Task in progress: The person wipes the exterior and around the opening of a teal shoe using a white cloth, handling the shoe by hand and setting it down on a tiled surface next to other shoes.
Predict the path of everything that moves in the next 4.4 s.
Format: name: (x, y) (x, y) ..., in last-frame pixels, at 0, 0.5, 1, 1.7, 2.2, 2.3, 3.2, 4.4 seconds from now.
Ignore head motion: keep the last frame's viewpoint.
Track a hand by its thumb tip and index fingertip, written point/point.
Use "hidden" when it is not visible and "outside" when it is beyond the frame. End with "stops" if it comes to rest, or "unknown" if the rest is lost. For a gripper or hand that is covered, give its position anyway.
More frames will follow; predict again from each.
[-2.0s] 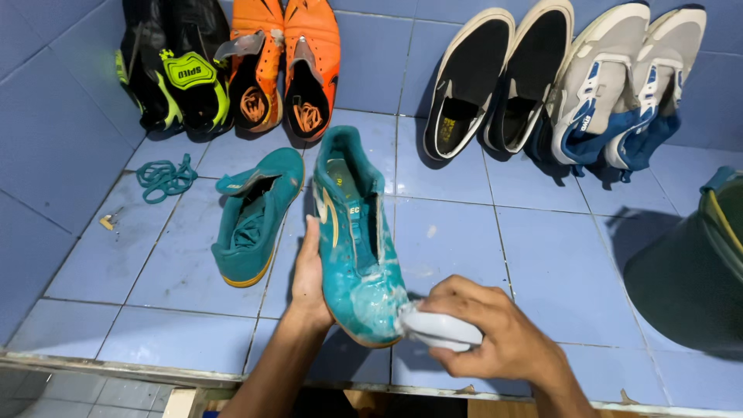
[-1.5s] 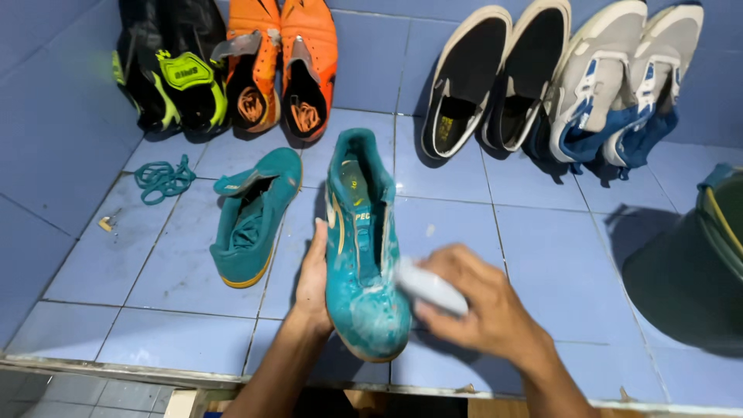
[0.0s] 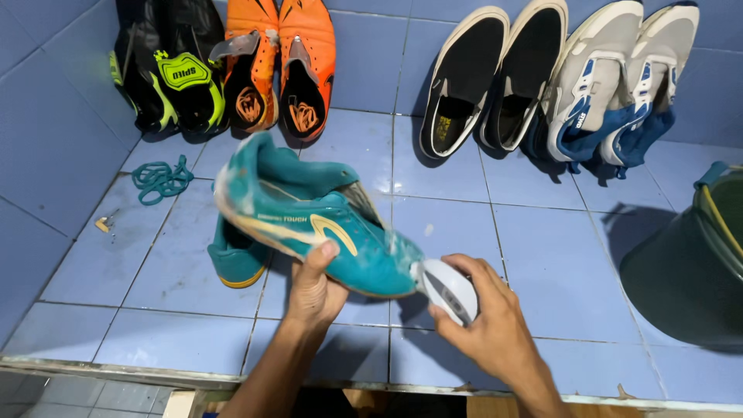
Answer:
teal shoe with cream logo: (319, 223) (322, 245) (322, 250) (320, 251) (315, 248) (314, 246) (319, 247) (361, 244)
white scrub brush: (447, 291) (456, 259) (448, 259) (431, 290) (462, 255) (458, 271) (433, 273) (417, 254)
left hand: (334, 251)/(322, 208) (363, 282)/(342, 236) (364, 283)/(340, 241) (358, 282)/(338, 245) (348, 280)/(323, 236) (345, 280)/(315, 231) (356, 268)/(330, 239) (357, 290)/(327, 237)
right hand: (439, 317)/(446, 270) (441, 280)/(456, 244) (434, 281)/(445, 240) (419, 312)/(421, 269) (447, 279)/(459, 234) (444, 298)/(453, 251) (419, 294)/(432, 254) (403, 275)/(419, 239)

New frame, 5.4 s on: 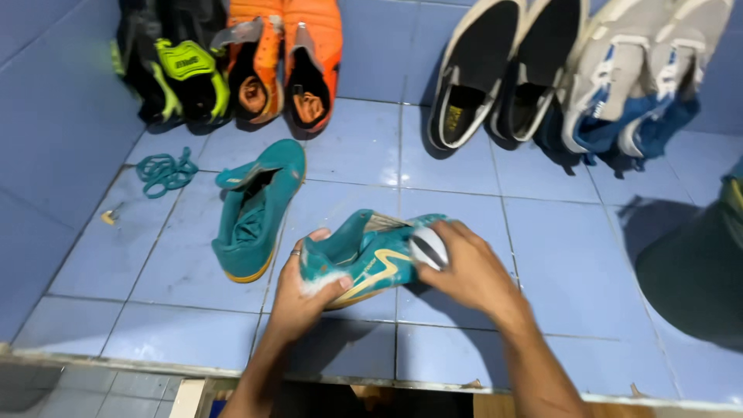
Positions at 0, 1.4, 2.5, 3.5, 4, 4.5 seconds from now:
white scrub brush: (427, 248) (403, 247) (405, 268) (402, 290) (425, 276) (448, 263)
left hand: (355, 289)/(330, 239) (352, 287)/(329, 240) (346, 285)/(327, 241) (343, 281)/(326, 241) stops
right hand: (417, 278)/(424, 235) (398, 275)/(404, 228) (401, 293)/(395, 243) (394, 319)/(396, 268) (415, 303)/(425, 258) (442, 288)/(452, 244)

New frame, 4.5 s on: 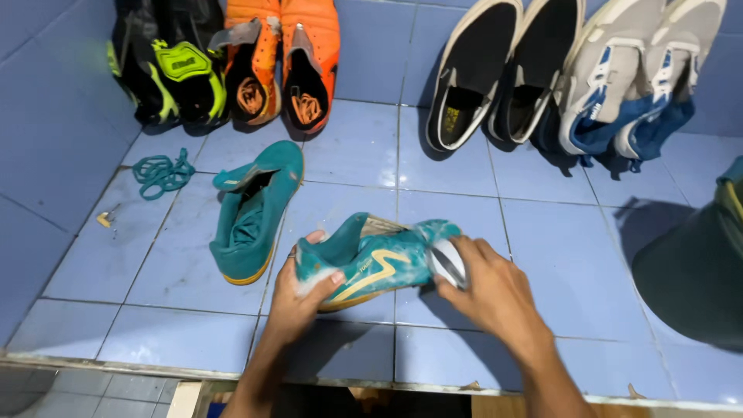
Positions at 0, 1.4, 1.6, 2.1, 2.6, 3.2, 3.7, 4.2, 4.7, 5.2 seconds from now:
teal shoe with cream logo: (376, 258) (384, 254) (381, 254) (382, 254) (388, 251) stops
white scrub brush: (447, 264) (403, 292) (447, 271) (423, 284) (397, 290) (388, 300) (390, 295) (404, 289) (404, 293) (401, 311)
left hand: (338, 282)/(324, 243) (339, 270)/(332, 245) (336, 272)/(329, 247) (338, 271)/(331, 244) (347, 275)/(335, 245) (349, 276)/(345, 242) (345, 274)/(344, 261) stops
right hand: (441, 288)/(450, 244) (394, 313)/(408, 277) (435, 288)/(459, 255) (408, 307)/(425, 266) (385, 312)/(395, 268) (380, 322)/(384, 281) (384, 318)/(389, 278) (395, 309)/(405, 268) (399, 321)/(403, 272) (396, 339)/(397, 293)

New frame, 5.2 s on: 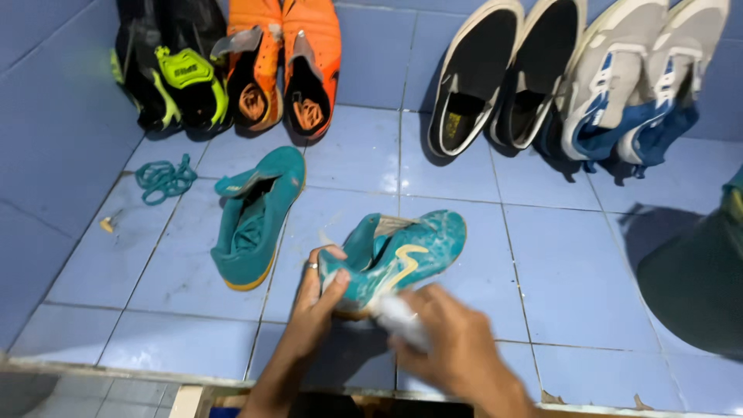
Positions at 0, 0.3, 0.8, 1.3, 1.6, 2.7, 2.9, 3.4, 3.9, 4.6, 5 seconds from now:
white scrub brush: (402, 319) (419, 306) (403, 304) (403, 294) (402, 301) (418, 289) (416, 269) (417, 252) (416, 249) (415, 257) (404, 277)
right hand: (397, 347)/(397, 301) (416, 329)/(417, 288) (391, 330)/(399, 284) (395, 316)/(397, 274) (396, 321)/(401, 280) (409, 317)/(410, 276) (406, 293)/(411, 253) (406, 282)/(410, 238) (408, 276)/(407, 235) (415, 286)/(406, 245) (399, 310)/(389, 269)

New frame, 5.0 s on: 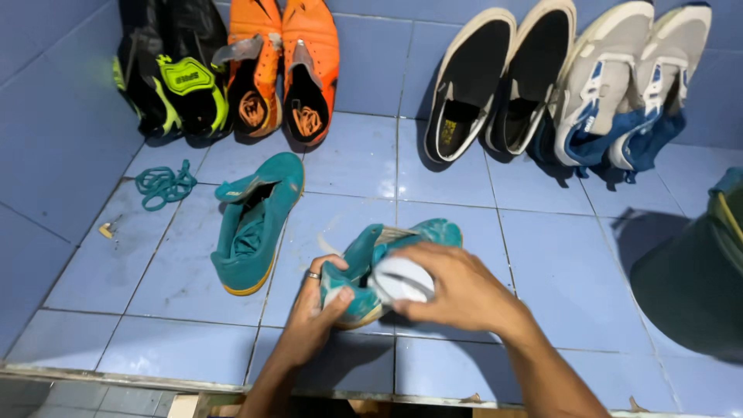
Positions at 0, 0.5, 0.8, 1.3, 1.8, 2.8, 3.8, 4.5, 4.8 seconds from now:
white scrub brush: (402, 281) (397, 285) (399, 288) (386, 288) (397, 297) (405, 292) (419, 284) (416, 303) (422, 293)
left hand: (348, 296)/(346, 277) (347, 296)/(346, 274) (349, 297)/(346, 275) (350, 298)/(349, 275) (353, 303)/(350, 277) (351, 300)/(349, 274) (375, 321)/(365, 284) stops
right hand: (397, 313)/(388, 273) (390, 317)/(387, 271) (391, 323)/(388, 273) (374, 321)/(378, 267) (392, 322)/(386, 281) (394, 320)/(394, 272) (418, 312)/(411, 259) (416, 336)/(403, 280) (422, 323)/(415, 267)

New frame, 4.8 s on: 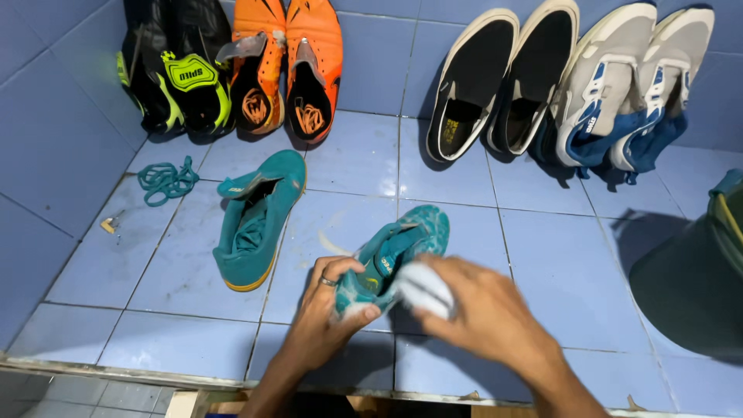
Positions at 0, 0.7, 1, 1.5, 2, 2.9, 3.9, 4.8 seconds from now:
teal shoe with cream logo: (391, 257) (387, 252) (391, 251) (388, 253) (391, 252) (397, 249) (397, 244) (402, 240)
white scrub brush: (424, 290) (418, 278) (416, 285) (424, 269) (423, 279) (407, 295) (415, 294) (407, 287)
left hand: (377, 317)/(365, 276) (379, 316)/(366, 277) (377, 314)/(366, 276) (378, 316)/(367, 276) (381, 315)/(368, 274) (383, 325)/(367, 273) (386, 314)/(383, 271) (393, 316)/(381, 263)
right hand: (424, 320)/(417, 265) (411, 302)/(416, 256) (408, 312)/(412, 266) (417, 300)/(423, 250) (415, 304)/(421, 263) (397, 325)/(405, 279) (400, 323)/(411, 275) (395, 319)/(410, 267)

